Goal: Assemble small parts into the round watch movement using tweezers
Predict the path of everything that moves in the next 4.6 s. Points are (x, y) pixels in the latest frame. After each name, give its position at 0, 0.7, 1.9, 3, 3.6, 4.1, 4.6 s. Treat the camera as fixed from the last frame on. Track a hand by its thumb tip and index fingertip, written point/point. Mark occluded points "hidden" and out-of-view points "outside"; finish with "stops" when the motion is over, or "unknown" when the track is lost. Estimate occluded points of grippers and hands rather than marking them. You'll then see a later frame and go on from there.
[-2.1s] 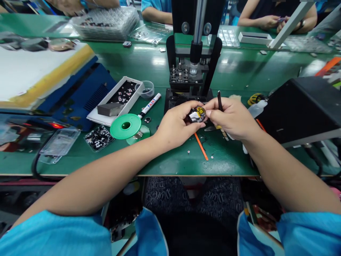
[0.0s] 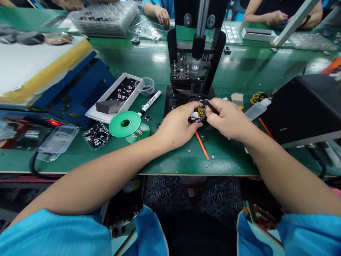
round watch movement: (198, 114) (195, 110) (198, 160) (199, 161) (199, 161) (199, 161) (197, 163)
black tweezers: (214, 110) (212, 115) (215, 132) stops
small yellow-handled knife: hidden hidden (221, 126) hidden hidden (249, 185) (225, 177)
left hand: (197, 123)/(204, 109) (205, 120)/(199, 100) (204, 174)/(200, 154) unknown
right hand: (204, 113)/(210, 117) (208, 117)/(207, 119) (220, 126)/(221, 125) unknown

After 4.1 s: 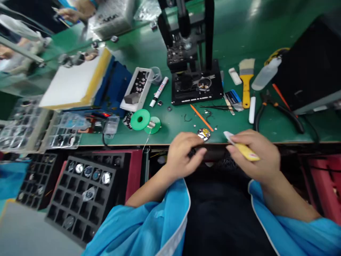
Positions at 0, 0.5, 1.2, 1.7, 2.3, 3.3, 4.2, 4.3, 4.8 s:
small yellow-handled knife: (241, 146) (224, 144) (222, 148) stops
left hand: (207, 150)/(207, 144) (213, 140)/(207, 130) (214, 142)/(207, 135) (211, 141)/(208, 135) stops
right hand: (229, 144)/(228, 140) (215, 142)/(214, 141) (215, 144)/(216, 149) stops

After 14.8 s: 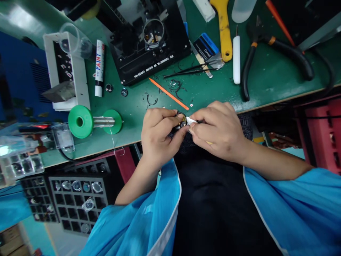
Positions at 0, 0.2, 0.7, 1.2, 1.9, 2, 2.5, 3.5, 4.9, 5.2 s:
round watch movement: (181, 121) (181, 121) (181, 121) (181, 121) (180, 121) (180, 122) (178, 120) (142, 50) (126, 38) (129, 39)
black tweezers: (188, 71) (188, 71) (188, 71) (188, 71) (188, 71) (188, 71) (188, 71) (194, 35) hidden hidden
small yellow-handled knife: (200, 132) (200, 132) (200, 131) (200, 130) (200, 131) (200, 132) (203, 116) (200, 103) stops
left hand: (188, 125)/(186, 123) (188, 125)/(185, 123) (188, 125)/(186, 123) (188, 125)/(186, 123) (188, 125)/(186, 123) (188, 125)/(186, 123) (193, 129)/(180, 111) (162, 62)/(154, 28) (148, 41)/(130, 18) (151, 46)/(131, 18)
right hand: (192, 126)/(196, 134) (192, 127)/(196, 134) (192, 126)/(196, 134) (192, 126)/(196, 133) (191, 127)/(195, 134) (191, 127)/(195, 133) (190, 120)/(187, 113) (200, 72)/(204, 65) (134, 18)/(133, 14) (139, 22)/(133, 18)

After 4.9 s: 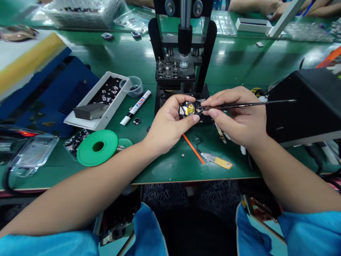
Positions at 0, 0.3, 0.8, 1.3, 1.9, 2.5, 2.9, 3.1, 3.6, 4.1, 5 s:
black tweezers: (246, 105) (244, 106) (241, 109) (243, 106) (242, 104) (240, 116) (240, 118) (239, 118) (237, 120) (234, 126) (234, 128)
left hand: (204, 118)/(193, 102) (203, 119)/(194, 102) (210, 117)/(194, 105) (212, 122)/(197, 106) (205, 118)/(192, 101) (208, 118)/(190, 102) (209, 118)/(191, 103) (208, 119)/(191, 103) (207, 118)/(192, 104) (208, 116)/(190, 107) (210, 117)/(191, 107)
right hand: (208, 111)/(207, 109) (208, 112)/(207, 110) (206, 111)/(206, 111) (212, 105)/(212, 102) (206, 111)/(209, 109) (205, 117)/(206, 115) (205, 119)/(206, 117) (206, 119)/(207, 117) (204, 120)/(209, 121) (202, 122)/(201, 127) (202, 122)/(202, 129)

